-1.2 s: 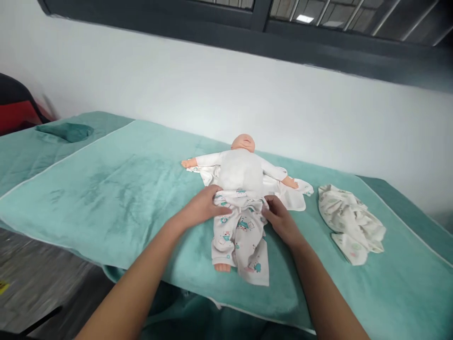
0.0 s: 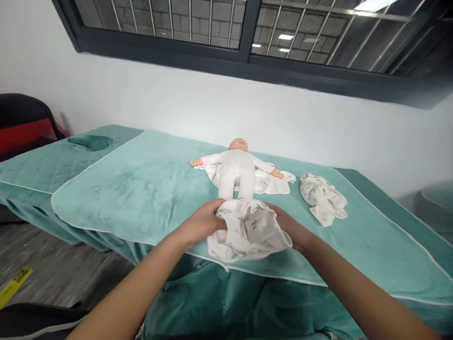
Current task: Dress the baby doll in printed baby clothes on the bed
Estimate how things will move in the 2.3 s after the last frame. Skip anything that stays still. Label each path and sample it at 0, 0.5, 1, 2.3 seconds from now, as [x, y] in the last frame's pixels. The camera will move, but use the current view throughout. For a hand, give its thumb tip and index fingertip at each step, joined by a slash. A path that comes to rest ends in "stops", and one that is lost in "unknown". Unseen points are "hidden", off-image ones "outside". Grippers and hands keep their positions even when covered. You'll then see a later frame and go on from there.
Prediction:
baby doll: [237, 165] [237, 165] [237, 165] [182, 152]
teal-print baby pants: [246, 231] [221, 241] [215, 211] [201, 214]
left hand: [230, 228]/[238, 213] [221, 210]/[214, 215] [220, 183]/[214, 172] unknown
right hand: [258, 225]/[247, 212] [256, 207]/[265, 208] [225, 142]/[228, 148] [190, 133]/[192, 136]

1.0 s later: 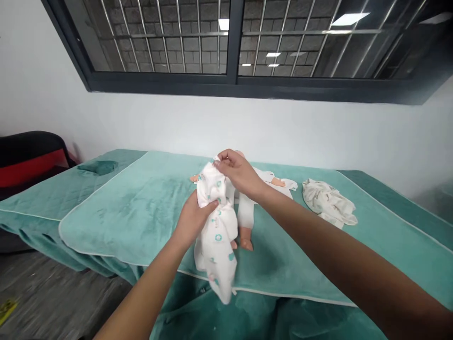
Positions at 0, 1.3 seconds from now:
baby doll: [241, 194] [183, 170]
teal-print baby pants: [216, 227] [204, 230]
right hand: [216, 160]/[220, 165] [189, 151]/[191, 153]

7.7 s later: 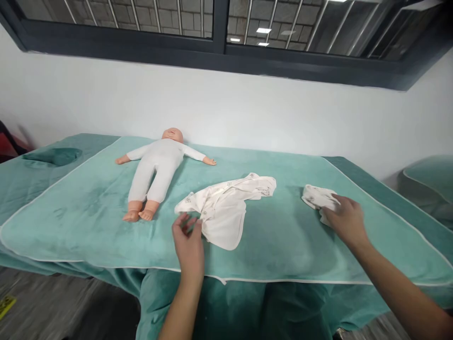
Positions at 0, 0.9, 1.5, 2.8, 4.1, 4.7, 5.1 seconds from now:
cream printed baby shirt: [226, 205] [226, 210] [221, 205] [233, 221] [231, 193] stops
cream printed baby pants: [291, 193] [325, 208] stops
left hand: [197, 216]/[192, 208] [220, 203]/[209, 203] [215, 175]/[211, 177] [219, 194]/[222, 188] [224, 172]/[219, 165] [227, 180]/[228, 180] [237, 210]/[233, 215]

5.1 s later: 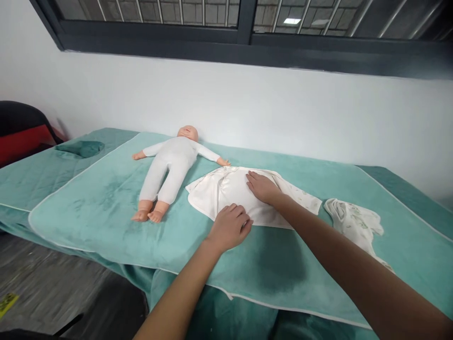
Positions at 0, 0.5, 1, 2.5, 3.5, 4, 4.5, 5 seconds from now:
left hand: [252, 221]/[246, 225] [200, 193]/[206, 188] [187, 171]/[192, 168] [204, 218]/[212, 219] [209, 214]/[214, 216] stops
right hand: [249, 183]/[246, 176] [248, 206]/[244, 197] [270, 226]/[269, 227] [314, 198]/[318, 198] [318, 182]/[321, 177] [317, 188]/[320, 178] [324, 184]/[325, 173] [292, 187]/[291, 180]

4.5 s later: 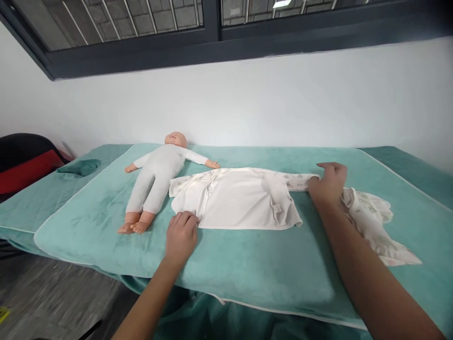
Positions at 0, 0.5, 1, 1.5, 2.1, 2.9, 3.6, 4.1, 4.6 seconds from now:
left hand: [192, 222]/[199, 224] [192, 222]/[199, 223] [217, 190]/[223, 187] [219, 182]/[221, 177] [218, 220]/[226, 217] [215, 222]/[216, 224] [176, 192]/[181, 200] [142, 173]/[152, 175] unknown
right hand: [316, 176]/[318, 164] [283, 183]/[284, 175] [233, 185]/[231, 180] [238, 179]/[239, 171] [234, 182]/[235, 174] [274, 231]/[277, 233] [218, 199]/[219, 189] [172, 148]/[183, 150] [173, 140]/[182, 146]

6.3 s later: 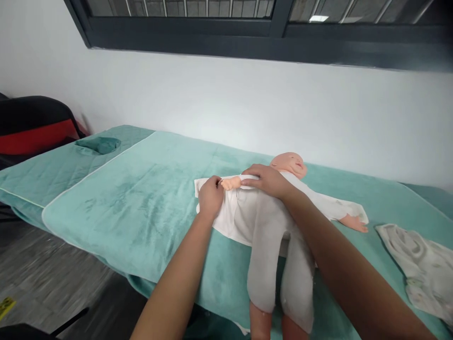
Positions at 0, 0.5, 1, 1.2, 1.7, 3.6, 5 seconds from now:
baby doll: [282, 212] [288, 213] [297, 205] [311, 202] [308, 214] [257, 208] [266, 217]
cream printed baby shirt: [239, 215] [246, 196] [248, 210] [255, 201] [296, 192] [389, 223] [267, 211]
left hand: [221, 183]/[223, 185] [261, 191]/[260, 196] [263, 181]/[262, 183] [283, 171]/[281, 177] [351, 212]/[364, 215] [301, 186]/[300, 182] [190, 195]/[197, 186]
right hand: [242, 182]/[242, 180] [249, 184]/[247, 184] [316, 193]/[311, 195] [308, 193]/[308, 189] [302, 199]/[296, 191] [355, 192]/[328, 185] unknown

